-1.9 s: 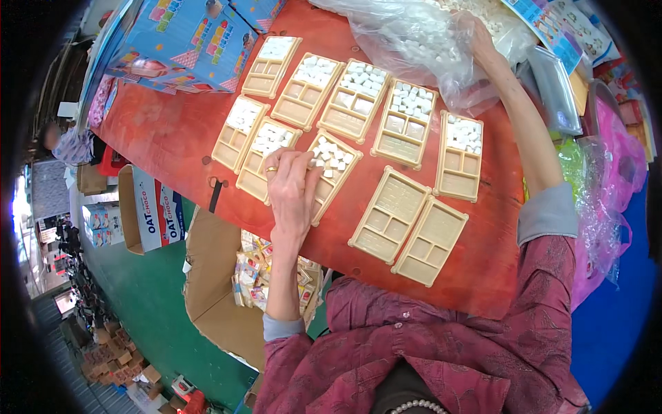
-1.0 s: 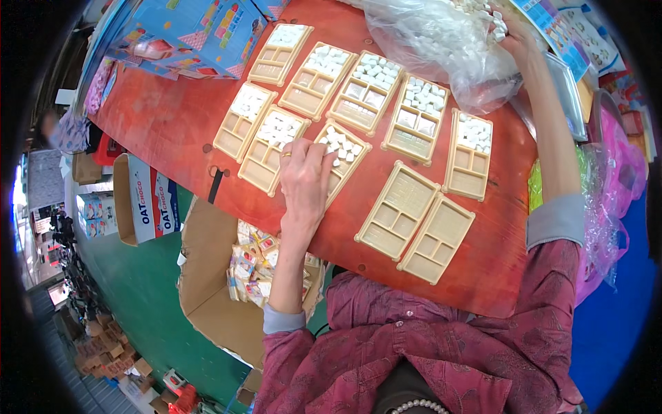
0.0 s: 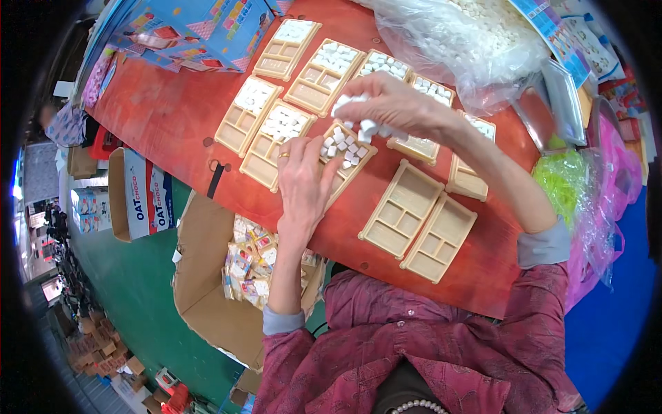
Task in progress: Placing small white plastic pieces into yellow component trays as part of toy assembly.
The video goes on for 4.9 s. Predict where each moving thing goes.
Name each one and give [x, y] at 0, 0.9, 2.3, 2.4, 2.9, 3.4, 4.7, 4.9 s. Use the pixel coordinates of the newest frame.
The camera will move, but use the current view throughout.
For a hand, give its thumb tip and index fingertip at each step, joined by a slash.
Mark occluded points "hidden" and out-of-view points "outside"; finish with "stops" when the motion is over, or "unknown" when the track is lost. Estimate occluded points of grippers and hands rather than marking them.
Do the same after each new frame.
handful of small white pieces: [364, 119] [331, 152] [339, 143] [339, 143] [374, 131] [381, 121] hidden hidden
left hand: [337, 159]/[326, 141] [318, 157]/[317, 146] [340, 165]/[337, 152] [338, 165]/[336, 152] [348, 169]/[341, 143] [357, 174]/[337, 133] [351, 169]/[341, 145] [346, 170]/[340, 148]
right hand: [341, 112]/[346, 120] [348, 164]/[330, 146] [352, 151]/[350, 136] [353, 146]/[351, 130] [352, 132]/[362, 130] [356, 120]/[364, 126] [333, 124]/[339, 118] [336, 128]/[334, 118]

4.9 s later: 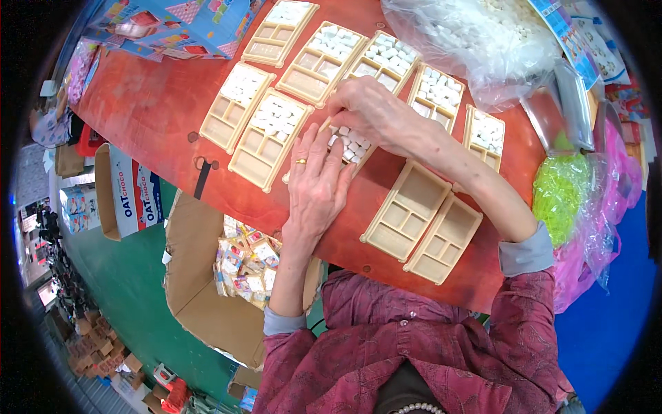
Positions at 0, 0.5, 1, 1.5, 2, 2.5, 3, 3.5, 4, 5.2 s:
handful of small white pieces: hidden hidden [401, 114] [459, 158] [448, 165] [467, 182] [468, 188] [463, 186] [452, 179] [413, 187]
left hand: [345, 166]/[338, 142] [346, 168]/[342, 152] [352, 171]/[346, 138] [360, 171]/[344, 126] [356, 167]/[343, 122] [364, 164]/[356, 113] [349, 158]/[331, 109] [357, 149]/[337, 98] [358, 156]/[347, 105] [399, 208]/[403, 165]
right hand: [334, 122]/[333, 110] [338, 121]/[338, 111] [377, 127]/[381, 124] [431, 153]/[434, 158] [425, 162]/[425, 164] [447, 175]/[445, 179] [446, 175]/[443, 179] [441, 167]/[438, 172] [432, 163]/[429, 169] [425, 184]/[427, 177]

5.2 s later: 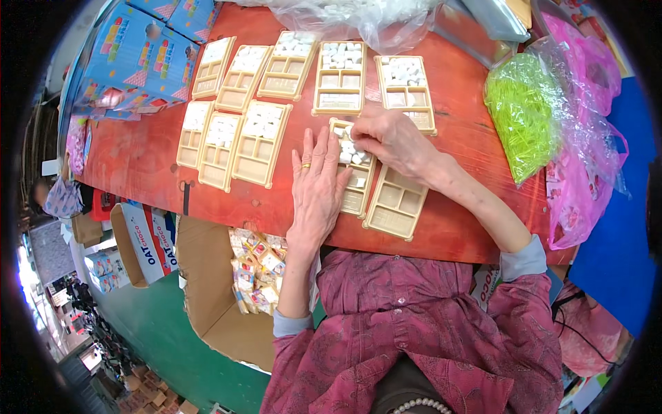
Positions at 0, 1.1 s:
left hand: [348, 173]/[332, 131] [345, 160]/[338, 153]
right hand: [358, 140]/[358, 133] [382, 152]/[371, 139]

